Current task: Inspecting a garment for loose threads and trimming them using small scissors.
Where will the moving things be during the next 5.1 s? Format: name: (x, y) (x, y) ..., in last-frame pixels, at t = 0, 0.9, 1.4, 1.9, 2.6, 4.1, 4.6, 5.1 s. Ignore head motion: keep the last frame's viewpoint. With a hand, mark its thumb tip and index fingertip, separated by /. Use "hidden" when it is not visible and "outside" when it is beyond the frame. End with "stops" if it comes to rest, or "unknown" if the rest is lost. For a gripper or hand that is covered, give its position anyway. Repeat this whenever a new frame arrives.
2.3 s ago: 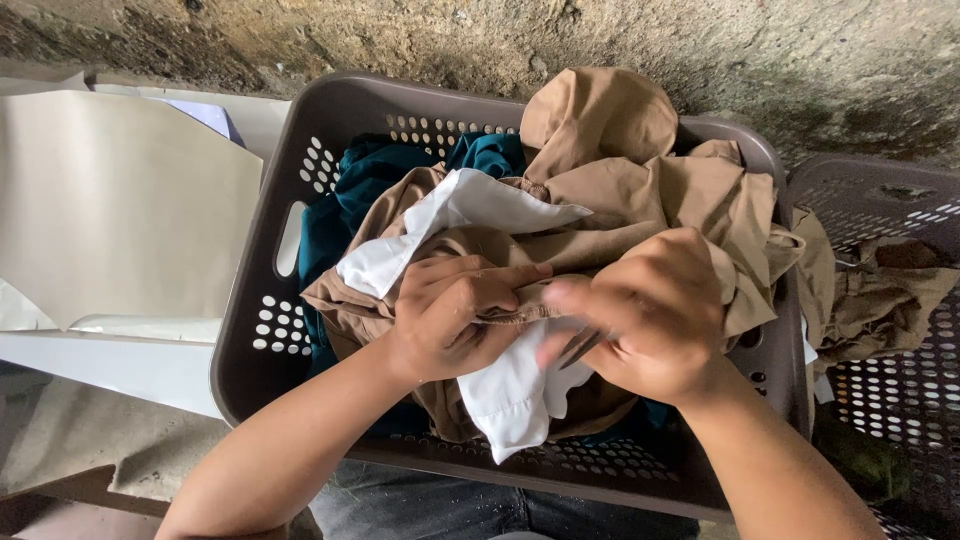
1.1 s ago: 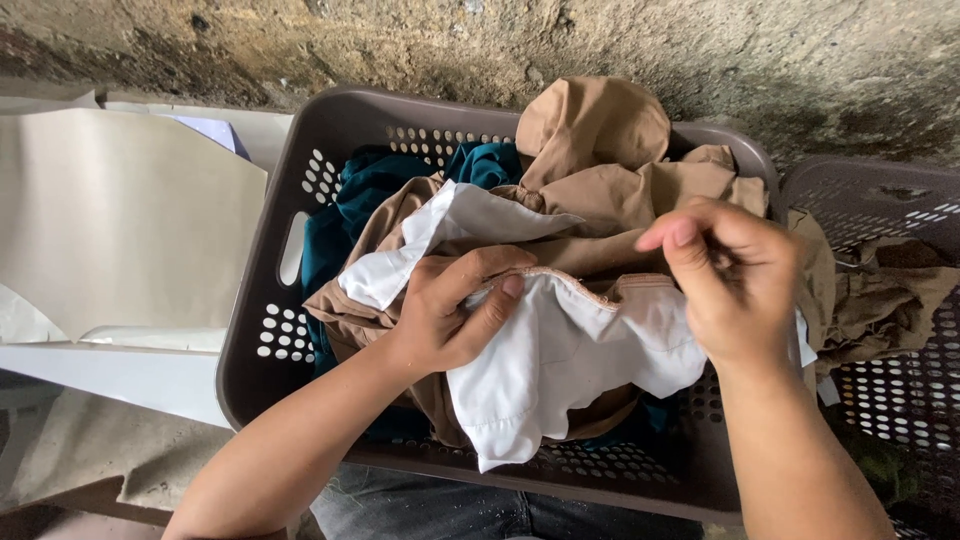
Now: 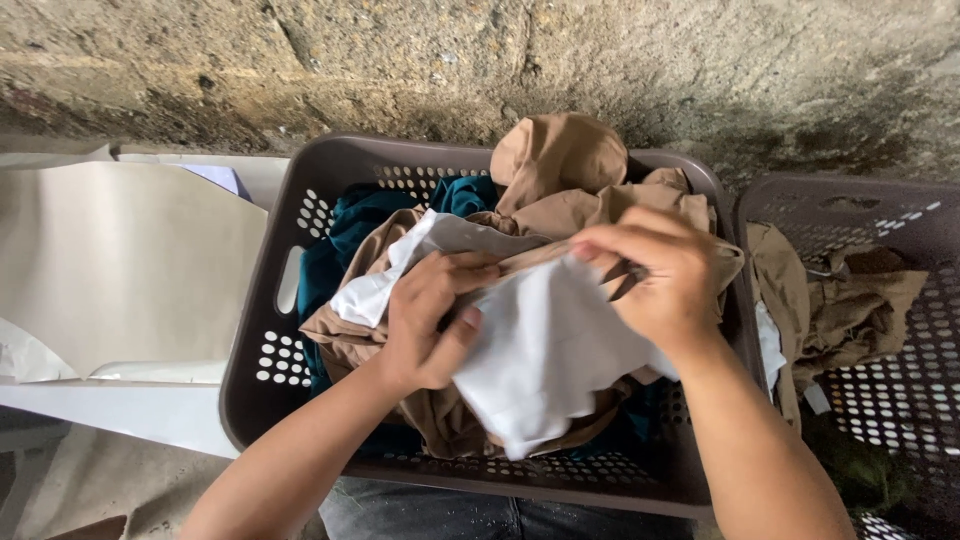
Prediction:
tan trousers with white pockets: (525, 293) (500, 302) (490, 308) (507, 300) (523, 303) (540, 329) (534, 330) (522, 322)
small thread scissors: (622, 278) (645, 238) (608, 309) (677, 235) hidden outside outside outside
left hand: (473, 303)/(496, 278) (423, 247)/(438, 237) (383, 212)/(389, 204) (482, 281)/(456, 252) (498, 302)/(510, 280) (561, 415)/(544, 419) (562, 393)/(551, 399) (498, 350)/(494, 355)
right hand: (573, 241)/(569, 249) (608, 214)/(602, 217) (529, 340)/(583, 314) (677, 219)/(673, 238) (608, 305)/(645, 283) (607, 465)/(656, 511) outside outside

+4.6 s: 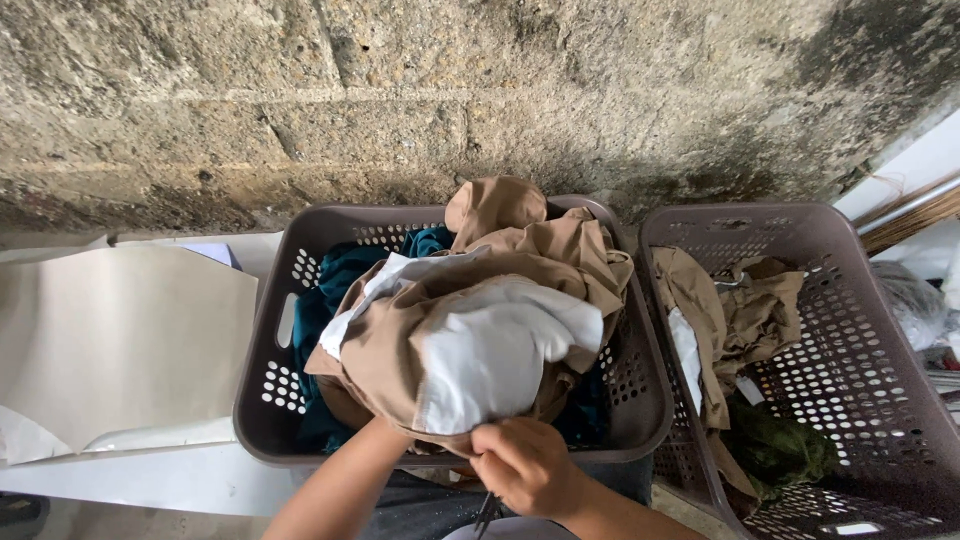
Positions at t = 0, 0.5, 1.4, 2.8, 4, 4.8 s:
small thread scissors: (486, 513) (477, 521) (505, 503) (523, 423) (558, 392) (641, 285)
left hand: (502, 366)/(496, 374) (462, 361)/(459, 366) (474, 355)/(474, 357) (480, 353)/(485, 345) (481, 410)/(515, 341) (489, 340)/(498, 328)
right hand: (470, 446)/(489, 462) (474, 453)/(489, 474) (473, 514)/(505, 475) (489, 405)/(528, 407) (497, 408)/(552, 344) (595, 269)/(619, 305)

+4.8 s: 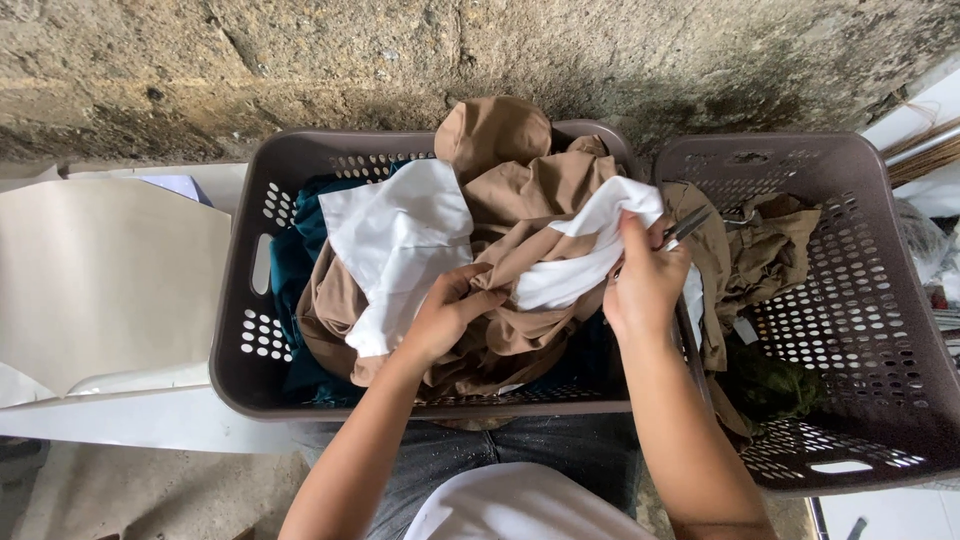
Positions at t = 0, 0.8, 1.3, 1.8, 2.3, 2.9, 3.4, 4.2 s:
small thread scissors: (679, 231) (667, 268) (581, 380) (602, 425) (622, 334) (632, 311) (643, 321) (600, 381)
left hand: (491, 290)/(502, 275) (508, 242)/(513, 265) (523, 254)/(523, 283) (513, 256)/(515, 272) (591, 330)/(540, 276) (519, 360)/(516, 333) (512, 358)/(533, 353) (519, 315)/(502, 294)
right hand: (624, 209)/(651, 255) (617, 255)/(643, 279) (555, 314)/(581, 351) (558, 364)/(589, 390) (589, 308)/(618, 347) (591, 311)/(603, 319) (585, 318)/(623, 335) (579, 341)/(595, 375)

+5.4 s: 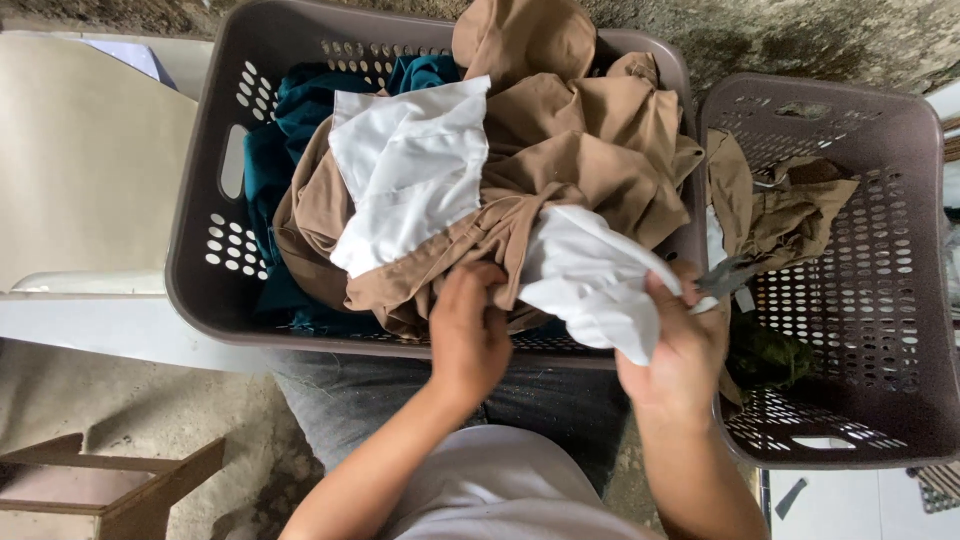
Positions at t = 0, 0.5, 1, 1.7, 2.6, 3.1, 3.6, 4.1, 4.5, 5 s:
tan trousers with white pockets: (495, 187) (492, 188) (509, 199) (489, 208) (497, 207) (482, 209) (486, 208) (481, 205) (481, 208) (476, 198)
small thread scissors: (717, 283) (766, 240) (854, 320) (665, 250) (630, 366) (620, 290) (626, 319) (605, 309) (626, 303) (623, 376)
left hand: (494, 302)/(505, 278) (458, 283)/(468, 260) (512, 342)/(505, 305) (507, 316)/(531, 298) (484, 389)/(437, 289) (473, 342)/(456, 302) (513, 341)/(485, 290) (492, 338)/(478, 295) (509, 350)/(488, 290) (464, 308)/(458, 276)
right hand: (645, 274)/(660, 304) (754, 235)/(704, 255) (789, 264)/(807, 315) (667, 266)/(615, 284) (538, 367)/(607, 363) (566, 315)/(600, 311) (561, 315)/(602, 341) (523, 352)/(583, 324) (561, 319)/(602, 327) (563, 350)/(617, 350)

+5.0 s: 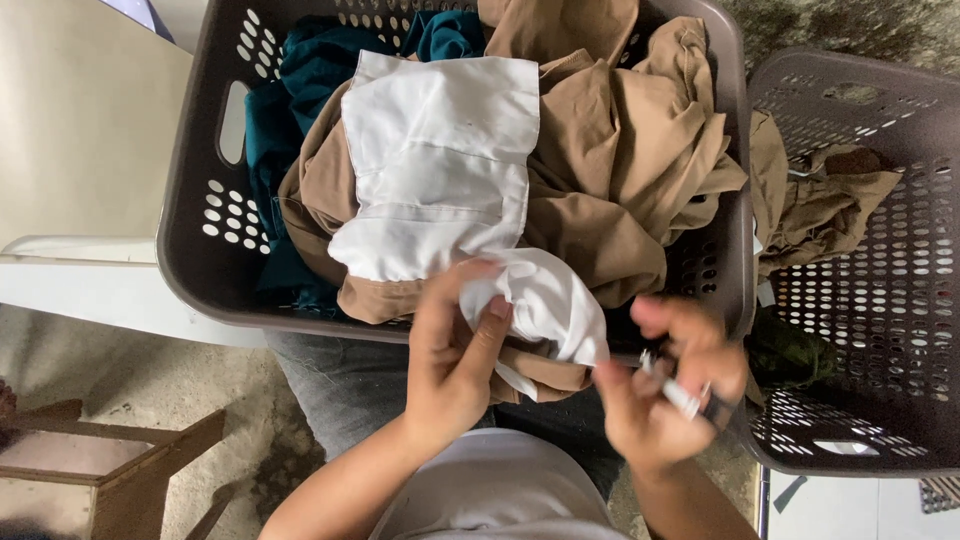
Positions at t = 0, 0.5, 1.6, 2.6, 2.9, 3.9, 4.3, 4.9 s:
small thread scissors: (682, 395) (631, 471) (687, 338) (686, 329) (655, 364) (630, 340) (633, 342) (639, 324)
left hand: (498, 308)/(493, 270) (550, 341)/(524, 336) (590, 376)/(529, 285) (580, 375)/(555, 334) (546, 350)/(542, 341) (546, 355)/(514, 332) (532, 347)/(513, 345) (512, 361)/(523, 359)
right hand: (610, 360)/(676, 364) (551, 397)/(606, 415) (613, 329)/(653, 358) (598, 330)/(645, 342) (566, 365)/(633, 365) (532, 377)/(610, 348) (557, 349)/(615, 350) (563, 355)/(615, 350)

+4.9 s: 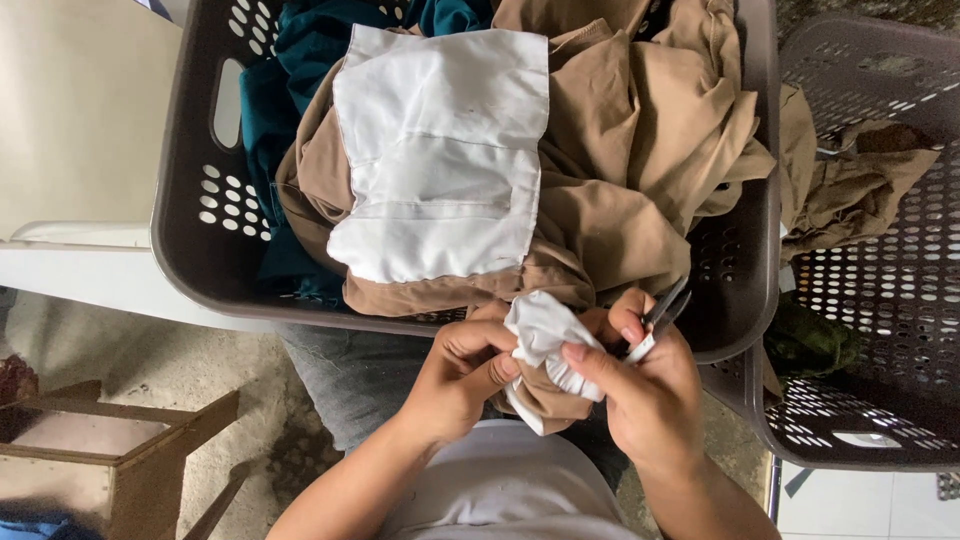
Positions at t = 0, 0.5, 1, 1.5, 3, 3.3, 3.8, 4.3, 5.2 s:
small thread scissors: (657, 321) (662, 341) (679, 363) (697, 429) (665, 355) (690, 358) (708, 377) (719, 396) (723, 455)
left hand: (519, 359)/(530, 356) (537, 355)/(544, 352) (519, 376)/(536, 397) (579, 338)/(586, 322) (564, 352)/(546, 340) (570, 369)/(550, 338) (541, 354)/(550, 330) (485, 360)/(510, 365) (547, 397)/(539, 365)
right hand: (574, 353)/(630, 348) (566, 346)/(629, 351) (576, 387)/(647, 375) (597, 364)/(663, 398) (607, 357)/(645, 366) (611, 345)/(661, 369) (641, 386)/(687, 382) (641, 375)/(680, 388) (602, 377)/(687, 412)

